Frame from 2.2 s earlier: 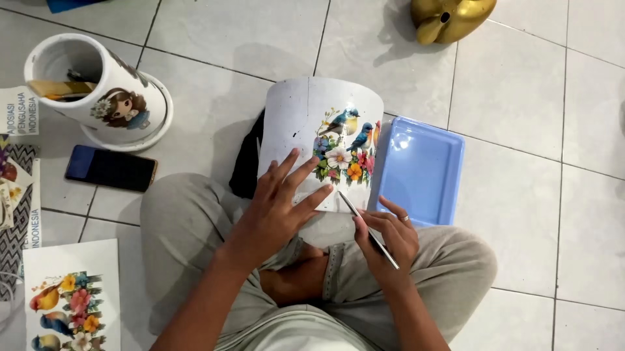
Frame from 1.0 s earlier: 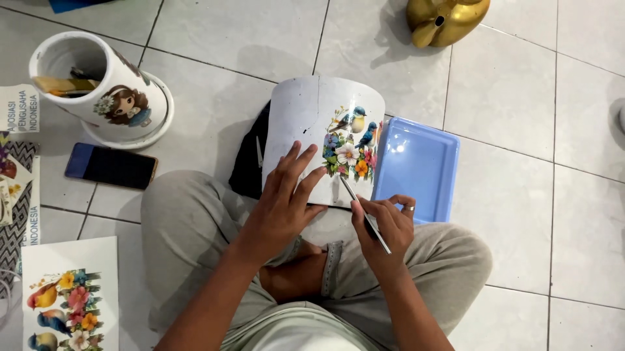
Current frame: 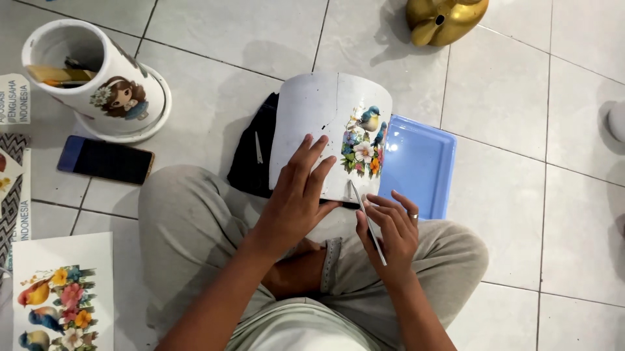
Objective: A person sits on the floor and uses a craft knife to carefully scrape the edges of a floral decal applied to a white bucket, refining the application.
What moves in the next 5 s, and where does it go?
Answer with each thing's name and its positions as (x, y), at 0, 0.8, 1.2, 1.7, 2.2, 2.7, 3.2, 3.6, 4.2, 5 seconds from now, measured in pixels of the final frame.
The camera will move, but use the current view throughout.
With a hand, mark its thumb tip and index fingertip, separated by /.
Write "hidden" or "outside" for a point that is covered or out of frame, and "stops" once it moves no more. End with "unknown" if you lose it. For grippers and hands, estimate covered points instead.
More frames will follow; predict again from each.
silver craft knife: (368, 222) (369, 222) (368, 219) (374, 196) (407, 202) (405, 218) (395, 214) (390, 219) (392, 211) (395, 196)
left hand: (344, 202)/(338, 156) (345, 203)/(337, 159) (343, 205)/(336, 160) (344, 205)/(334, 160) (347, 198)/(359, 177) (346, 218)/(346, 213) (335, 217)/(338, 211) (342, 200)/(349, 193) (356, 195)/(353, 183) (85, 75)/(72, 61)
right hand: (358, 210)/(363, 206) (358, 212)/(364, 207) (356, 209)/(363, 203) (363, 180)/(365, 179) (407, 191)/(397, 191) (408, 206)/(396, 204) (387, 205)/(385, 201) (380, 209)/(378, 208) (384, 202)/(379, 203) (397, 190)/(384, 187)

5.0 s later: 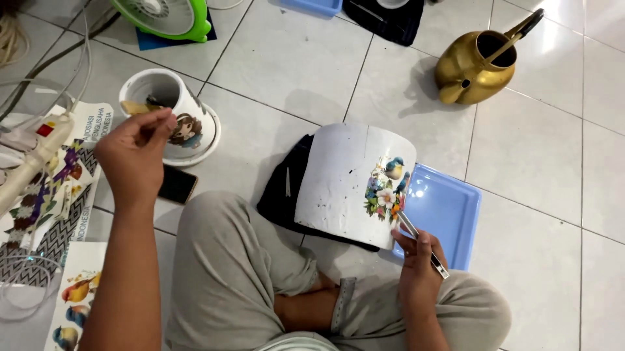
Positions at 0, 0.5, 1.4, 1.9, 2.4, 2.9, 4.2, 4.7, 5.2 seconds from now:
silver craft knife: (423, 244) (429, 234) (441, 251) (449, 292) (446, 309) (442, 276) (437, 232) (439, 231) (438, 236)
left hand: (174, 122)/(166, 111) (284, 162)/(284, 158) (282, 175)/(282, 168) (298, 198)/(300, 198) (301, 204)/(304, 202) (297, 179)/(299, 177) (291, 141)/(291, 131) (285, 143)/(287, 132) (300, 147)/(296, 132)
right hand: (425, 238)/(412, 235) (433, 228)/(419, 223) (445, 246)/(435, 239) (455, 286)/(443, 273) (450, 303)/(434, 290) (443, 267)/(433, 263) (443, 225)/(428, 222) (445, 224)/(433, 222) (443, 227)/(426, 218)

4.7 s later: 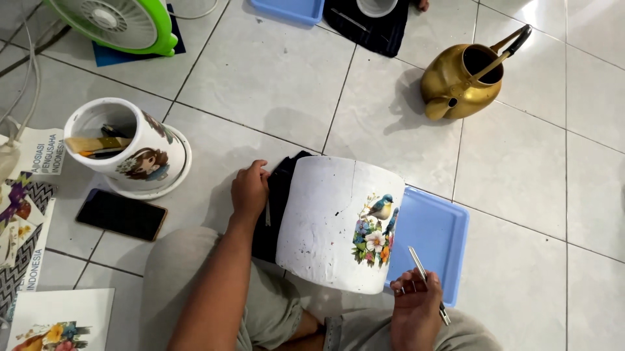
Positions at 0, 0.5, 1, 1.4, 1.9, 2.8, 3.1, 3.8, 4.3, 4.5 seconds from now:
silver craft knife: (429, 285) (428, 294) (414, 293) (409, 280) (401, 271) hidden hidden hidden (392, 263) (394, 259)
left hand: (263, 178)/(265, 165) (276, 194)/(271, 177) (281, 214)/(277, 208) (276, 212)/(285, 207) (274, 204)/(285, 207) (268, 215)/(281, 213) (265, 214)/(273, 209) (264, 207)/(276, 207) (277, 194)/(299, 200) (290, 190)/(296, 199)
right hand: (435, 277)/(422, 273) (433, 285)/(415, 271) (415, 283)/(410, 265) (407, 269)/(405, 250) (399, 255)/(383, 242) (385, 264)/(371, 255) (371, 261)/(358, 253) (374, 258)/(359, 250) (399, 252)/(374, 251) (403, 245)/(381, 245)

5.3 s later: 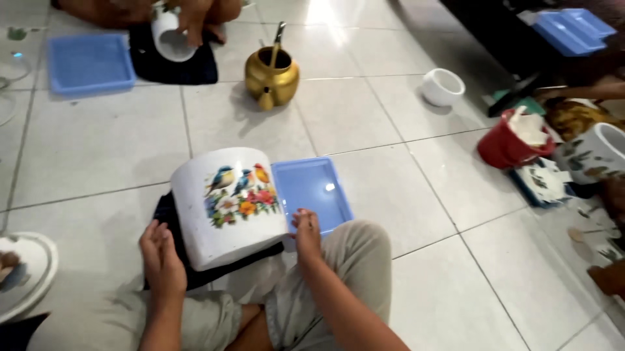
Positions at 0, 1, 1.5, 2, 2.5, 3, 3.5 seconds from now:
silver craft knife: hidden (299, 224) (290, 214) (281, 218) (295, 221) (299, 215) (311, 219)
left hand: (166, 229)/(155, 220) (224, 255)/(219, 237) (224, 246)/(224, 231) (236, 252)/(236, 231) (232, 245)/(228, 214) (235, 248)/(233, 215) (235, 248)/(241, 215)
right hand: (304, 211)/(299, 210) (288, 218)/(283, 212) (280, 207)/(277, 205) (273, 217)/(275, 207) (299, 212)/(281, 216) (297, 204)/(285, 212) (310, 210)/(301, 207)

